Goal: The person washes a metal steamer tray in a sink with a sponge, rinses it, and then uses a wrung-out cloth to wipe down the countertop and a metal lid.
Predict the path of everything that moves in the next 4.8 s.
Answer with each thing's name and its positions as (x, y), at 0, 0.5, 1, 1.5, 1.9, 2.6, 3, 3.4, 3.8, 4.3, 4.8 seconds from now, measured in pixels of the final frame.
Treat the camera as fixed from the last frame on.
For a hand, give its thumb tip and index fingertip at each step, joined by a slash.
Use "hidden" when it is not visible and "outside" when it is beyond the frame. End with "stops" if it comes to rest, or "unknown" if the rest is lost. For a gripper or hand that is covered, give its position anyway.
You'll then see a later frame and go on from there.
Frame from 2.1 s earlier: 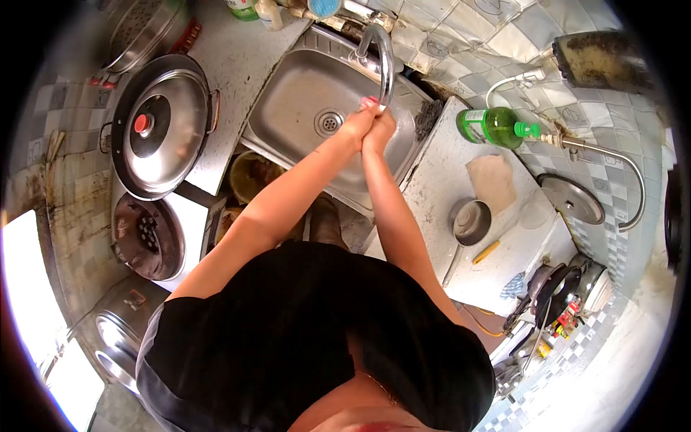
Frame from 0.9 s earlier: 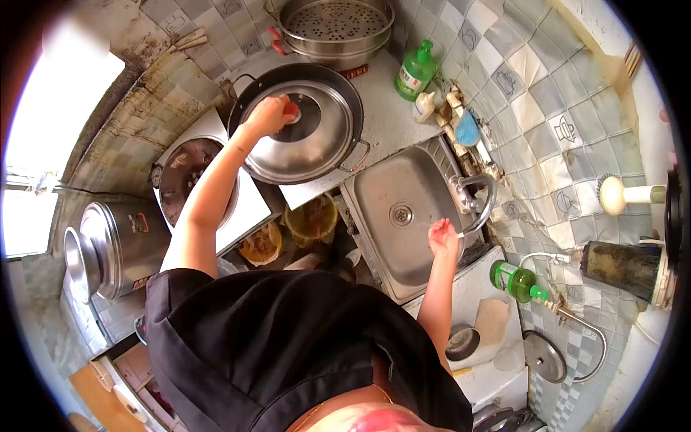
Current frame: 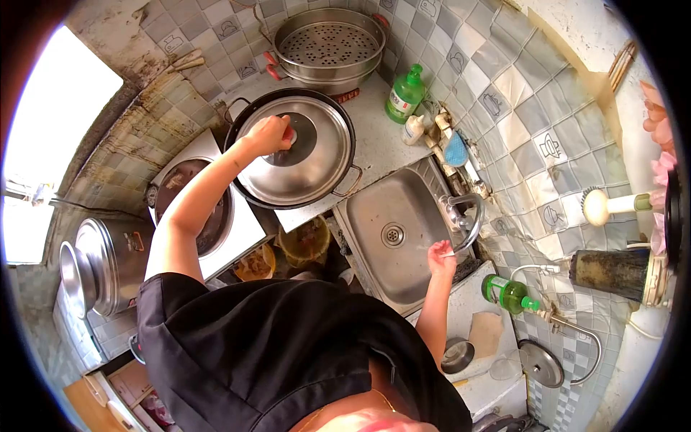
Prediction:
perforated metal steamer tray: (329, 44) (329, 44) (330, 45) (316, 55) (391, 230) (411, 247) (405, 247) (394, 242) (395, 243) (400, 244) (401, 243)
blue sponge: (456, 149) (456, 149) (456, 149) (456, 149) (456, 149) (456, 149) (456, 149) (454, 146) (420, 235) (395, 258) (378, 250)
left hand: (286, 140)/(283, 125) (285, 142)/(283, 127) (278, 42)/(278, 56) (222, 57)/(229, 59) (310, 194)/(318, 196) (368, 237)/(367, 244) (362, 244)/(365, 244) (364, 238)/(362, 244) (372, 237)/(363, 243) stops
right hand: (449, 240)/(447, 239) (443, 241)/(442, 240) (448, 248)/(447, 246) (452, 244)/(450, 242) (455, 246)/(451, 244) (447, 248)/(449, 241) (428, 243)/(433, 239) (456, 146)/(455, 151) (426, 235)/(434, 227) (399, 275)/(395, 258) (387, 269)/(381, 254)

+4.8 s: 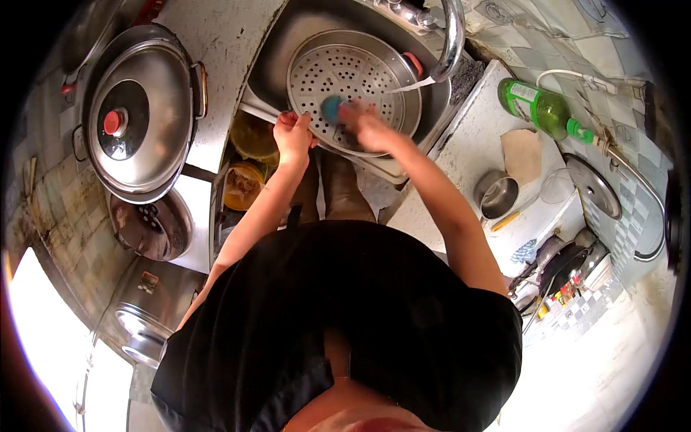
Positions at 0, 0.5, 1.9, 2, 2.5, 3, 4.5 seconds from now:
blue sponge: (334, 109) (349, 126) (375, 81) (361, 57) outside outside hidden
dark gray scouring cloth: (466, 79) (466, 79) (466, 79) (466, 79) (466, 79) (466, 79) (332, 77)
right hand: (359, 127)/(340, 112) (364, 143)/(350, 132) (384, 78)/(384, 68) (358, 61)/(362, 54) outside (388, 81)/(388, 75) (336, 80)/(336, 78)

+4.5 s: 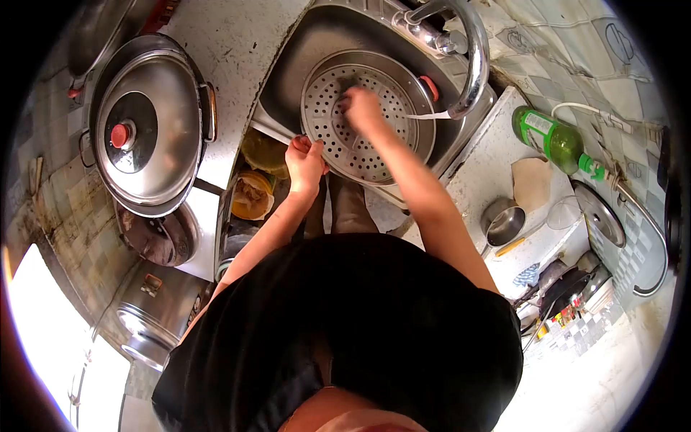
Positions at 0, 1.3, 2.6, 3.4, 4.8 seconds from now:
dark gray scouring cloth: (345, 95) (382, 113) (361, 128) (368, 138) (400, 120)
right hand: (349, 100)/(350, 96) (383, 117)/(379, 110) (360, 129)/(364, 121) (367, 140)/(369, 134) (406, 131)/(403, 124)

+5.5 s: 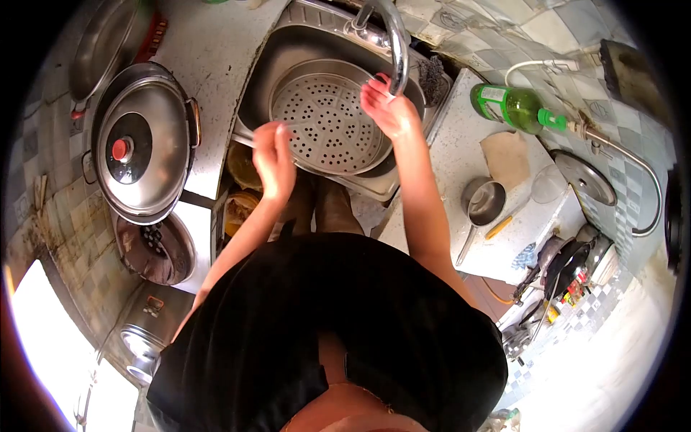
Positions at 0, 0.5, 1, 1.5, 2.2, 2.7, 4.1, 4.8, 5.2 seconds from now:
perforated metal steamer tray: (329, 119) (329, 119) (329, 119) (329, 119) (329, 119) (328, 121) (316, 114) (259, 94) (197, 76)
left hand: (284, 127)/(283, 124) (360, 75)/(388, 83) (370, 80)/(388, 78) (390, 95)/(398, 97) (391, 104)/(386, 99) (296, 108)/(274, 89) (239, 135)/(228, 155) (318, 177)/(279, 203) (194, 203)/(181, 255)
right hand: (384, 80)/(374, 82) (403, 32)/(388, 31) (374, 90)/(383, 82) (378, 89)/(374, 85) (384, 90)/(373, 92) (384, 73)/(378, 75) (382, 131)/(391, 125) (295, 89)/(289, 99) (290, 57)/(283, 52)

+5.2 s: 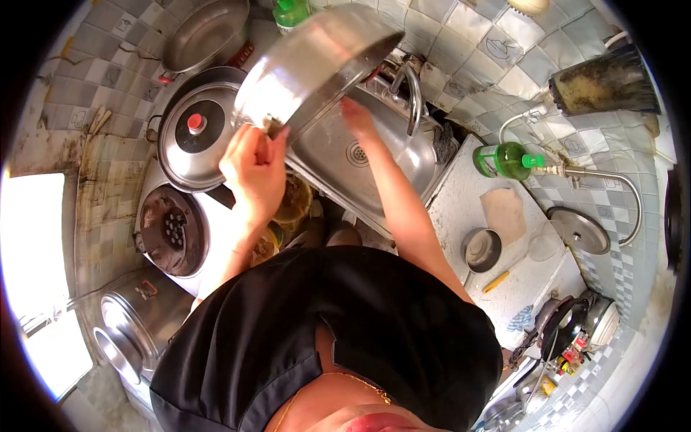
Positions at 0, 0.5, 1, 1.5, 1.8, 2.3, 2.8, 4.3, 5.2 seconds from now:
perforated metal steamer tray: (318, 67) (281, 47) (305, 67) (269, 64) (269, 64) (270, 60) (221, 30) (199, 29) (217, 43)
domed steel lid with red knob: (203, 134) (203, 134) (203, 134) (203, 134) (203, 134) (203, 134) (203, 134) (203, 134) (161, 103)
blue sponge: (377, 37) (370, 32) (232, 70) (238, 65) (206, 91) (218, 114) (263, 54) (342, 166) (357, 163)
left hand: (283, 130)/(260, 153) (235, 105)/(225, 127) (234, 100)/(225, 126) (197, 113)/(189, 139) (205, 111)/(192, 137) (211, 102)/(196, 132) (149, 69)/(147, 88) (155, 61)/(168, 59) (130, 85)/(125, 80)
right hand: (342, 102)/(337, 99) (379, 37)/(379, 42) (247, 110)/(235, 76) (262, 112)/(257, 75) (242, 121)/(231, 85) (233, 133)/(230, 124) (328, 64)/(331, 62) (366, 161)/(367, 164) (366, 152)/(368, 158)

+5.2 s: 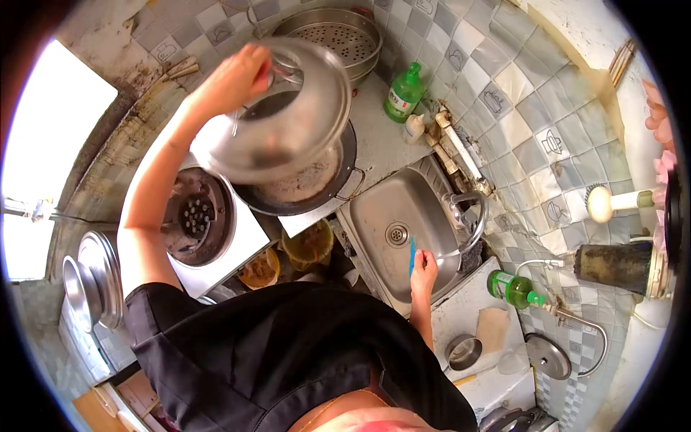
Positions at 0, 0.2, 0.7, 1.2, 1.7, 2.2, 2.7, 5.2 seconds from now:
domed steel lid with red knob: (272, 108) (315, 41) (331, 40) (330, 44) (327, 39) (327, 39) (327, 39) hidden
blue sponge: (412, 257) (408, 256) (413, 225) (436, 177) (455, 144) (450, 139) (450, 139) hidden
left hand: (264, 73)/(261, 63) (315, 13)/(307, 7) (326, 17)/(328, 10) (330, 15)/(329, 2) (384, 143)/(401, 126) (438, 173)/(438, 171) (447, 242)/(454, 253) outside
right hand: (419, 248)/(417, 253) (415, 247)/(413, 250) (416, 219)/(418, 216) (446, 173)/(449, 168) (464, 145)/(465, 147) (449, 187)/(446, 185) (447, 246)/(447, 247) outside

